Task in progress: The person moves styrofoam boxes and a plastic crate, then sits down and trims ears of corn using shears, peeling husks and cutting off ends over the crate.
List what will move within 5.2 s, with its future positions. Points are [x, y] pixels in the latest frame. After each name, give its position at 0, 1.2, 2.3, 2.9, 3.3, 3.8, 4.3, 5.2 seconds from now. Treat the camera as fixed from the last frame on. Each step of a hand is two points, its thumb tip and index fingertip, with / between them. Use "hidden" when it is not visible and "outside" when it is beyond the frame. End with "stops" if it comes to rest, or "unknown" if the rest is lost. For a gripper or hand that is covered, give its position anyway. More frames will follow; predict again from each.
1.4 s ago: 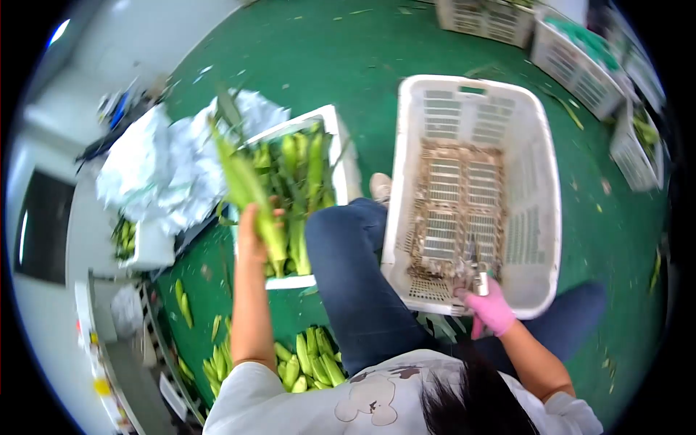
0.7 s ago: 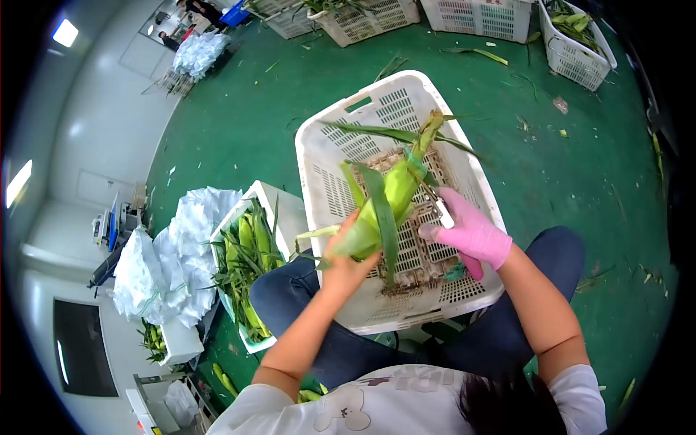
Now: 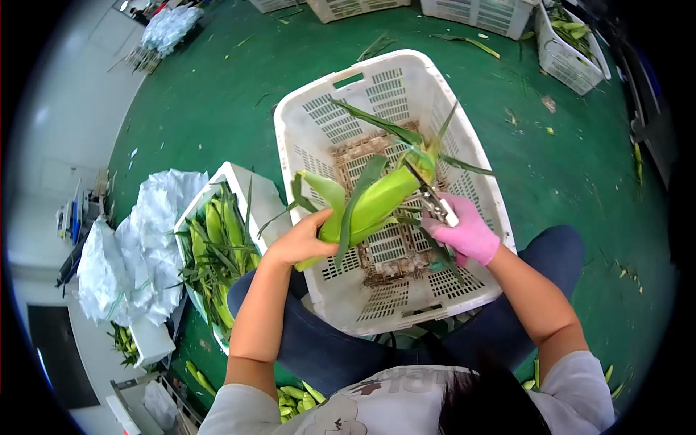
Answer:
pruning shears: [433, 200] [411, 246] [382, 259] [434, 196] [432, 190] [434, 207] [442, 201] [404, 217]
ear of corn: [368, 207] [359, 237] [321, 194] [376, 188] [389, 199] [386, 213] [388, 194] [368, 233]
left hand: [340, 248]/[347, 218] [350, 227]/[361, 212] [332, 199]/[342, 196] [380, 225]/[361, 199] [394, 238]/[382, 215] [379, 250]/[378, 227] [389, 240]/[370, 209] [345, 239]/[366, 215]
right hand: [429, 224]/[429, 220] [413, 276]/[414, 249] [391, 276]/[394, 257] [430, 217]/[429, 180] [429, 216]/[423, 177] [434, 224]/[429, 198] [440, 216]/[420, 212] [404, 254]/[395, 229]

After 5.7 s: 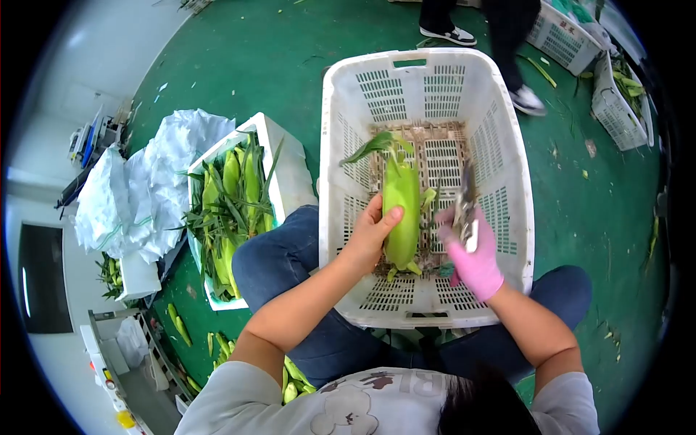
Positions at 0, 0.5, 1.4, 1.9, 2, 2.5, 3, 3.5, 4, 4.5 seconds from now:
pruning shears: [467, 214] [518, 239] [478, 233] [500, 206] [474, 222] [502, 230] [474, 230] [509, 214] [473, 216] [499, 199]
ear of corn: [401, 209] [359, 188] [415, 243] [432, 255] [434, 266] [447, 249] [427, 228] [435, 238] [435, 243] [415, 254]
left hand: [401, 207]/[402, 194] [329, 170]/[362, 165] [405, 227]/[435, 230] [427, 285]/[444, 240] [423, 294]/[443, 253] [438, 252]/[420, 235] [422, 237]/[414, 251] [423, 238]/[426, 199] [426, 256]/[435, 222] [393, 202]/[429, 218]
right hand: [445, 232]/[451, 214] [481, 269]/[478, 239] [479, 268]/[469, 235] [481, 240]/[475, 220] [469, 259]/[463, 236] [474, 245]/[476, 226] [446, 230]/[456, 211] [475, 232]/[474, 208] [458, 245]/[461, 219] [485, 213]/[479, 202]

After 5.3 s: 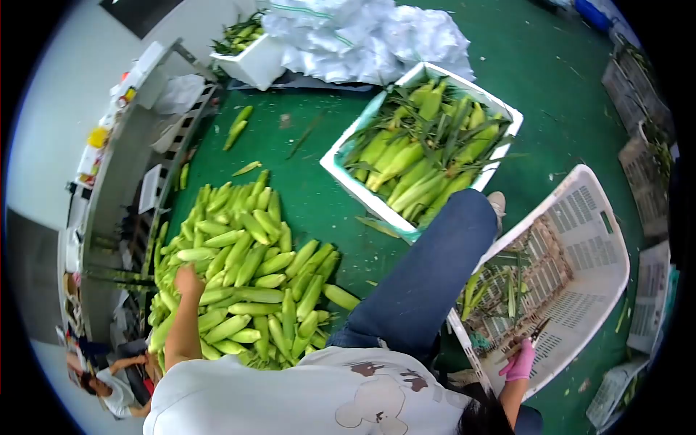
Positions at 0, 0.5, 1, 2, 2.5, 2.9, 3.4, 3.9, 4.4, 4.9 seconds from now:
pruning shears: [530, 339] [542, 339] [546, 342] [569, 336] [563, 344] [581, 340] [556, 327] [558, 327] [590, 353] [583, 341]
ear of corn: [400, 163] [400, 163] [434, 164] [554, 301] [561, 304] [572, 294] [573, 281] [575, 285] [565, 260] [570, 301]
left hand: [201, 278]/[193, 266] [403, 168]/[387, 168] [436, 143]/[439, 170] [560, 315]/[555, 303] [550, 315]/[560, 305] [582, 298]/[573, 292] [577, 260]/[571, 260] [578, 270]/[576, 264] [591, 228]/[602, 260] [561, 313]/[579, 297]
right hand: [524, 339]/[517, 338] [543, 341]/[536, 332] [547, 345]/[539, 333] [559, 343]/[572, 328] [555, 364]/[552, 345] [573, 346]/[569, 335] [552, 327]/[554, 316] [552, 323]/[553, 317] [587, 369]/[581, 351] [572, 340]/[572, 330]

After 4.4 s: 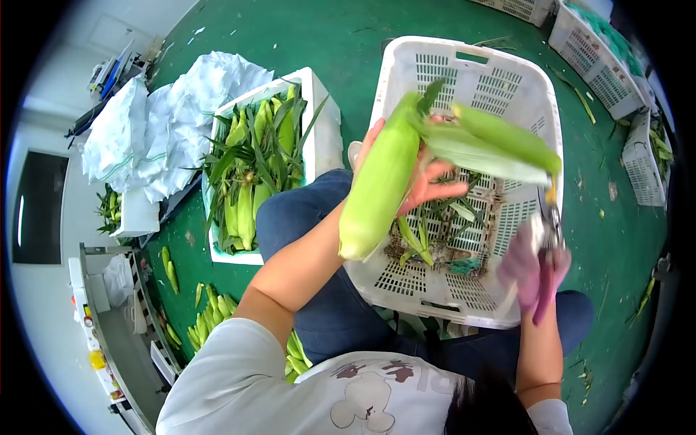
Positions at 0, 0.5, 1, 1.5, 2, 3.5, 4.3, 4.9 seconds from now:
pruning shears: [549, 228] [528, 218] [528, 220] [516, 219] [539, 220] [514, 221] [510, 216] [502, 226]
ear of corn: [381, 179] [464, 192] [482, 221] [479, 219] [485, 226] hidden hidden hidden
ear of corn: hidden hidden hidden hidden hidden [184, 158] [482, 180] [456, 189]
left hand: [381, 112]/[446, 117] [468, 213]/[473, 176] [464, 228]/[488, 199] [480, 220]/[461, 222] [452, 181]/[461, 231] [158, 154]/[192, 132] [464, 210]/[463, 166] [443, 216]/[450, 169]
right hand: [565, 248]/[527, 240] [503, 235]/[498, 221] [509, 241]/[503, 223] [490, 234]/[496, 216] [514, 234]/[507, 225] [510, 238]/[496, 215] [503, 238]/[502, 205] [489, 245]/[488, 240]

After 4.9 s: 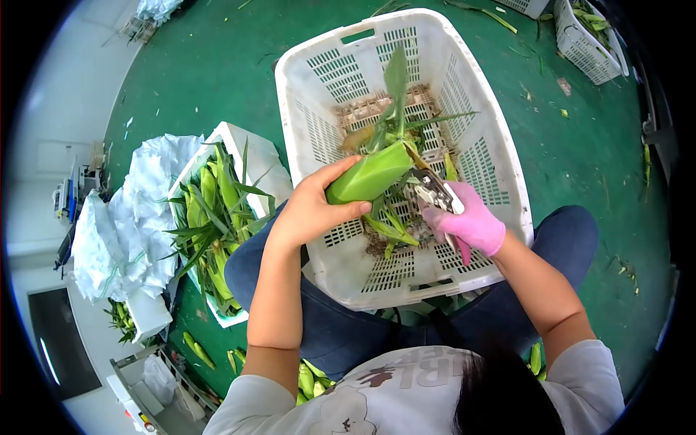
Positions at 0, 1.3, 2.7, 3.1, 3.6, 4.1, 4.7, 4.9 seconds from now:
pruning shears: [434, 189] [454, 176] [449, 189] [464, 166] [484, 134] [442, 192] [450, 172] [473, 166]
ear of corn: [370, 176] [387, 211] [392, 195] [419, 197] [404, 204] [422, 226] [390, 172] [398, 178]
left hand: [367, 209]/[357, 160] [375, 243]/[391, 188] [394, 193]/[394, 184] [420, 222]/[408, 180] [393, 178]/[422, 190] [395, 212]/[410, 165] [397, 192]/[382, 153] [397, 196]/[389, 161]
right hand: [427, 215]/[427, 209] [442, 202]/[438, 198] [448, 205]/[447, 182] [453, 179]/[449, 170] [480, 162]/[487, 142] [434, 215]/[435, 241] [442, 195]/[427, 175] [443, 199]/[438, 181]

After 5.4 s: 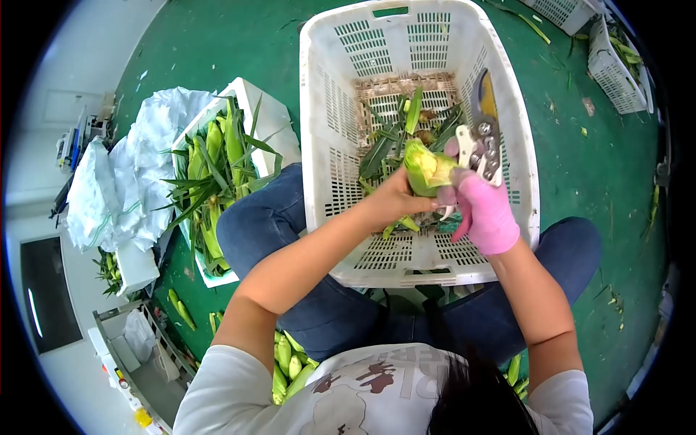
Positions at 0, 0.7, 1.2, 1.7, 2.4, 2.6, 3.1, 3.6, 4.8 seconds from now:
pruning shears: [483, 147] [492, 159] [447, 174] [438, 184] [418, 206] [450, 184] [455, 153] [434, 190] [442, 189]
ear of corn: [426, 171] [417, 205] [168, 352] hidden hidden hidden hidden hidden hidden
ear of corn: hidden hidden [217, 237] [217, 237] [141, 188] [358, 114] [406, 141] [335, 99] [234, 405]
left hand: [440, 206]/[441, 160] [373, 179]/[393, 194] [178, 373]/[182, 370] [206, 275]/[194, 268] [111, 178]/[150, 146] [377, 127]/[358, 89] [401, 176]/[397, 134] [311, 90]/[322, 83] [215, 389]/[214, 388]
right hand: [459, 177]/[450, 155] [476, 186]/[458, 162] [445, 172]/[431, 179] [441, 187]/[423, 189] [400, 244]/[391, 188] [436, 231]/[436, 168] [447, 171]/[445, 164] [430, 211]/[415, 200] [441, 190]/[432, 194]

